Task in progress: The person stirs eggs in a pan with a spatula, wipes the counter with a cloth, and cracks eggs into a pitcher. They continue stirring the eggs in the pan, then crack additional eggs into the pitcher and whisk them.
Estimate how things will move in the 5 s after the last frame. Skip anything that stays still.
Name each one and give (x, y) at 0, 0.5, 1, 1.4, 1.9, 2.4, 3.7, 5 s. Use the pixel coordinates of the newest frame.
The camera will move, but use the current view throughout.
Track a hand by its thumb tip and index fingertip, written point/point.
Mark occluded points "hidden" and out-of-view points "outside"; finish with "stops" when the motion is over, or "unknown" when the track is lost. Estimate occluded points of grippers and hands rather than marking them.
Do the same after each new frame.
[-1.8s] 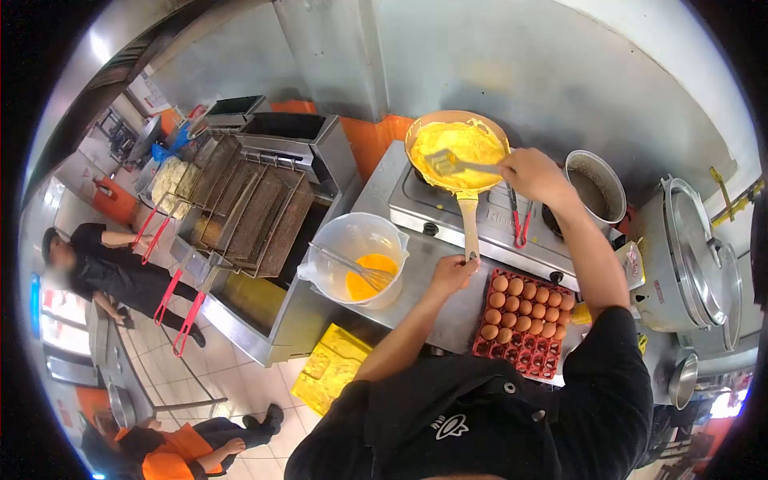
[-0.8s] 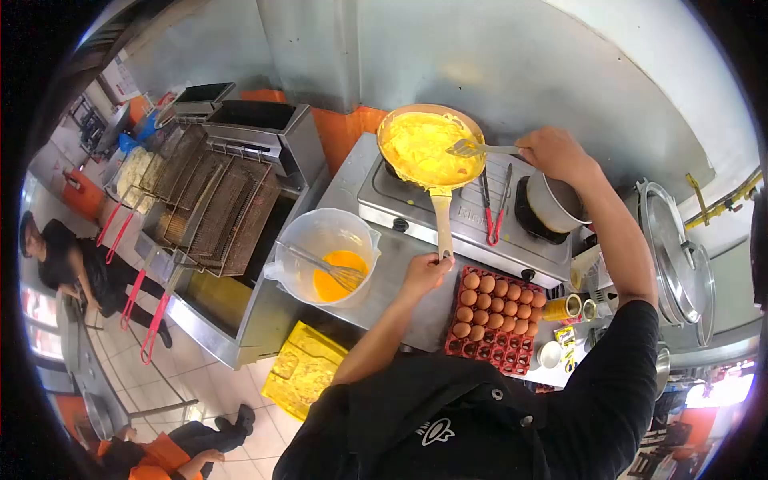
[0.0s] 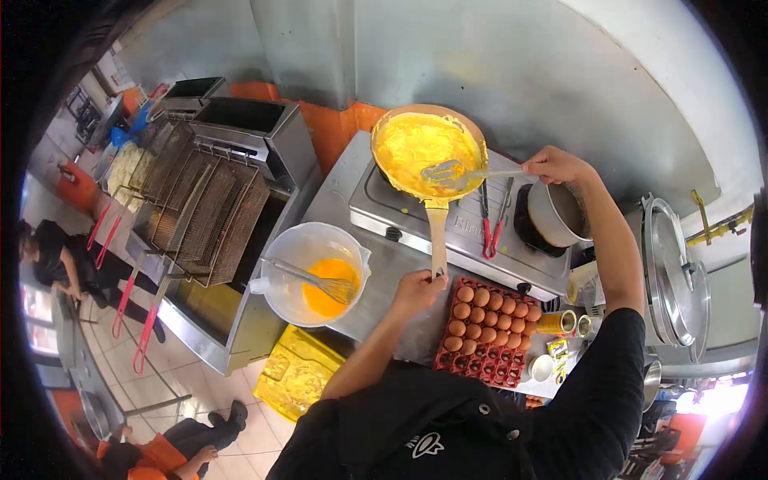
slotted metal spatula: (475, 174) (465, 163) (466, 176) (463, 180) (448, 181) (471, 170) (502, 434) (467, 182)
frying pan with scrambled eggs: (428, 154) (431, 151) (434, 149) (433, 149) (430, 151) (429, 152) (469, 209) (425, 155)
left hand: (446, 276)/(443, 283) (444, 275)/(442, 284) (444, 275)/(440, 283) (444, 274)/(441, 284) (444, 274)/(442, 283) (439, 281)/(438, 283) (334, 463)/(334, 461) (449, 268)/(447, 269)
right hand: (527, 167)/(533, 177) (518, 160)/(517, 165) (514, 171)/(525, 182) (507, 177)/(505, 191) (492, 188)/(484, 200) (509, 202)/(495, 209) (495, 451)/(496, 450) (521, 195)/(514, 187)

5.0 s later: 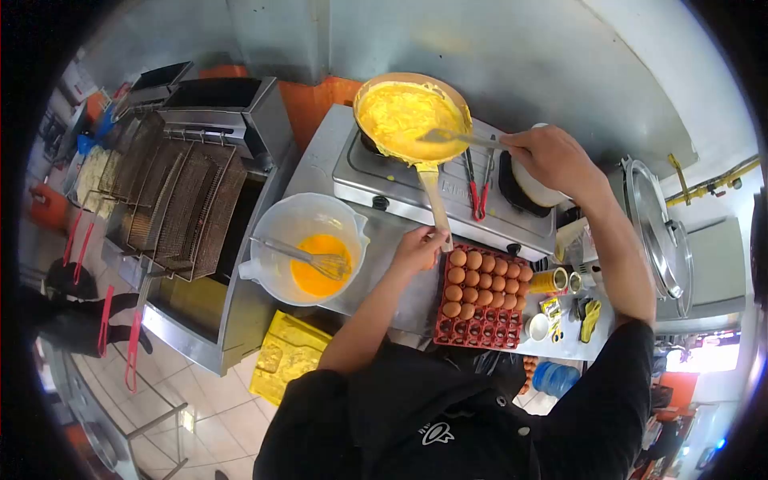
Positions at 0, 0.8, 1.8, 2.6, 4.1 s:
slotted metal spatula: (466, 139) (451, 106) (447, 113) (453, 106) (424, 104)
right hand: (521, 150)/(513, 143) (480, 112)/(476, 111) (482, 122)/(479, 122) (498, 125)/(499, 125) (440, 126)/(440, 128)

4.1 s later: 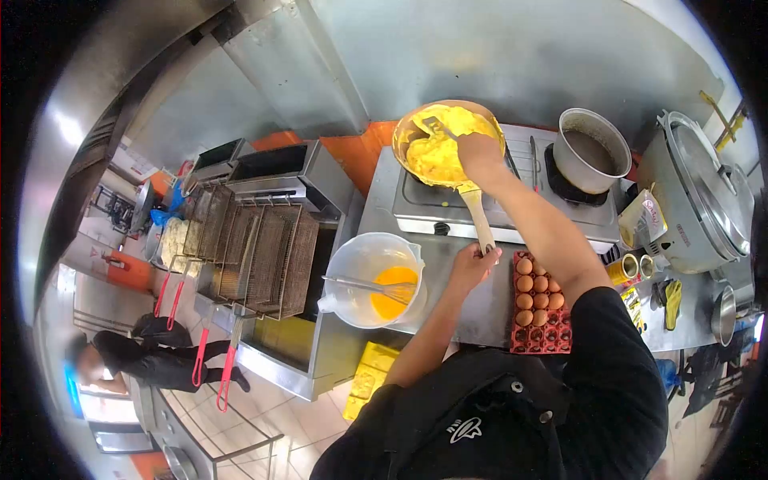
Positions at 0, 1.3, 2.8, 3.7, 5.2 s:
slotted metal spatula: (444, 131) (458, 160) (462, 163) (469, 159) (463, 170)
right hand: (464, 146)/(466, 148) (493, 166)/(494, 171) (503, 160)/(501, 171) (507, 161)/(509, 172) (498, 171)/(486, 182)

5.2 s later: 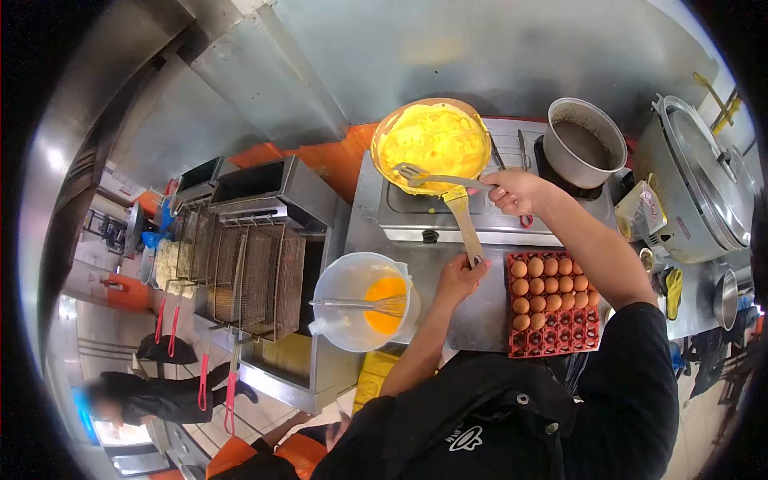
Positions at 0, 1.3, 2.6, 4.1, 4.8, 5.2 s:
slotted metal spatula: (446, 179) (603, 218) hidden (442, 160) (464, 183) (463, 183)
brown egg: hidden (481, 287) hidden hidden (426, 402) (412, 421)
left hand: (488, 258)/(480, 265) (476, 258)/(479, 262) (475, 272)/(487, 275) (486, 259)/(487, 268) (410, 401)/(410, 389) (399, 426)/(392, 416)
right hand: (484, 177)/(472, 189) (637, 266)/(616, 261) (629, 374)/(629, 363) (481, 139)/(485, 137) (488, 147)/(495, 144) (488, 157)/(491, 152)

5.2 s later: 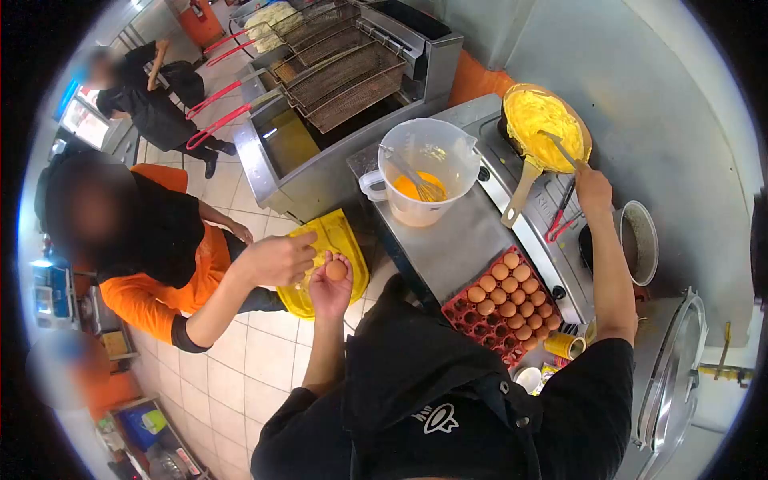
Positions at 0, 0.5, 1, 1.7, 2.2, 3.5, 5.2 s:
slotted metal spatula: (562, 149) (582, 143) (551, 155) (544, 162) (529, 172) (529, 141) (529, 141)
clear plastic pitcher with whisk: (425, 170) (425, 170) (425, 170) (425, 170) (425, 170) (430, 265) (456, 433)
brown egg: (336, 270) (345, 271) (396, 267) (445, 272) (425, 282) (373, 323) (393, 469)
left hand: (323, 263)/(328, 249) (332, 262)/(338, 249) (404, 240)/(411, 242) (451, 249)/(457, 251) (431, 257)/(436, 257) (386, 297)/(386, 308) (402, 457)/(398, 455)
right hand: (580, 166)/(582, 168) (610, 173)/(610, 166) (580, 168)/(583, 170) (563, 182)/(566, 167) (537, 204)/(556, 183) (440, 384)/(441, 377) (530, 400)/(531, 399)

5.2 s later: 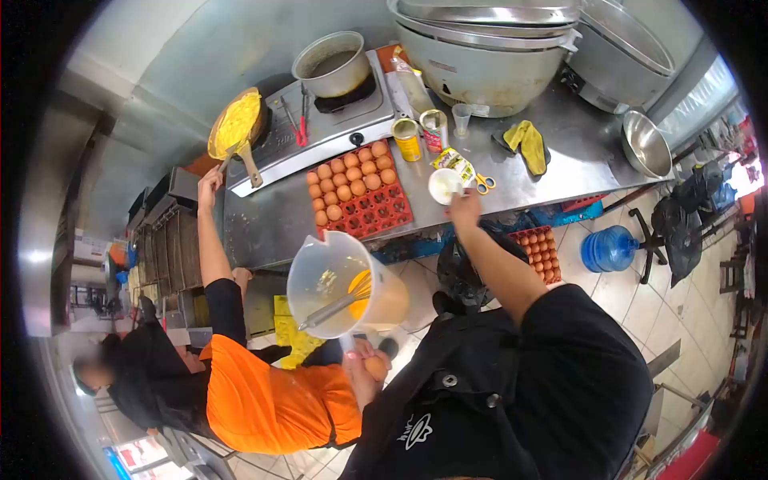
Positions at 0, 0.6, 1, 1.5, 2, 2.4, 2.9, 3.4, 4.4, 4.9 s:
clear plastic pitcher with whisk: (344, 286) (357, 285) (351, 285) (322, 276) (312, 268) (297, 282) (302, 281) (357, 254) (588, 153) (555, 133)
red tray of eggs: (358, 192) (358, 192) (359, 195) (365, 201) (378, 210) (390, 214) (415, 228) (473, 240) (594, 162) (603, 143)
brown egg: (376, 367) (408, 365) (394, 370) (358, 365) (343, 361) (323, 383) (319, 384) (343, 359) (580, 238) (543, 201)
small white bowl: (446, 186) (486, 142) (486, 142) (486, 142) (486, 142) (486, 142) (486, 142) (486, 142) hidden hidden
left hand: (347, 349)/(365, 352) (380, 349)/(396, 353) (366, 354)/(386, 355) (335, 345)/(355, 351) (323, 339)/(341, 347) (297, 362)/(320, 369) (293, 365)/(314, 370) (318, 332)/(337, 342) (569, 205)/(565, 222) (533, 171)/(537, 183)
right hand: (455, 190)/(464, 187) (421, 190)/(426, 182) (401, 202)/(402, 195) (412, 213)/(401, 191) (428, 220)/(414, 197) (441, 221)/(426, 201) (469, 236)/(451, 212) (531, 261)/(516, 239) (627, 183)/(618, 165) (599, 146)/(594, 135)

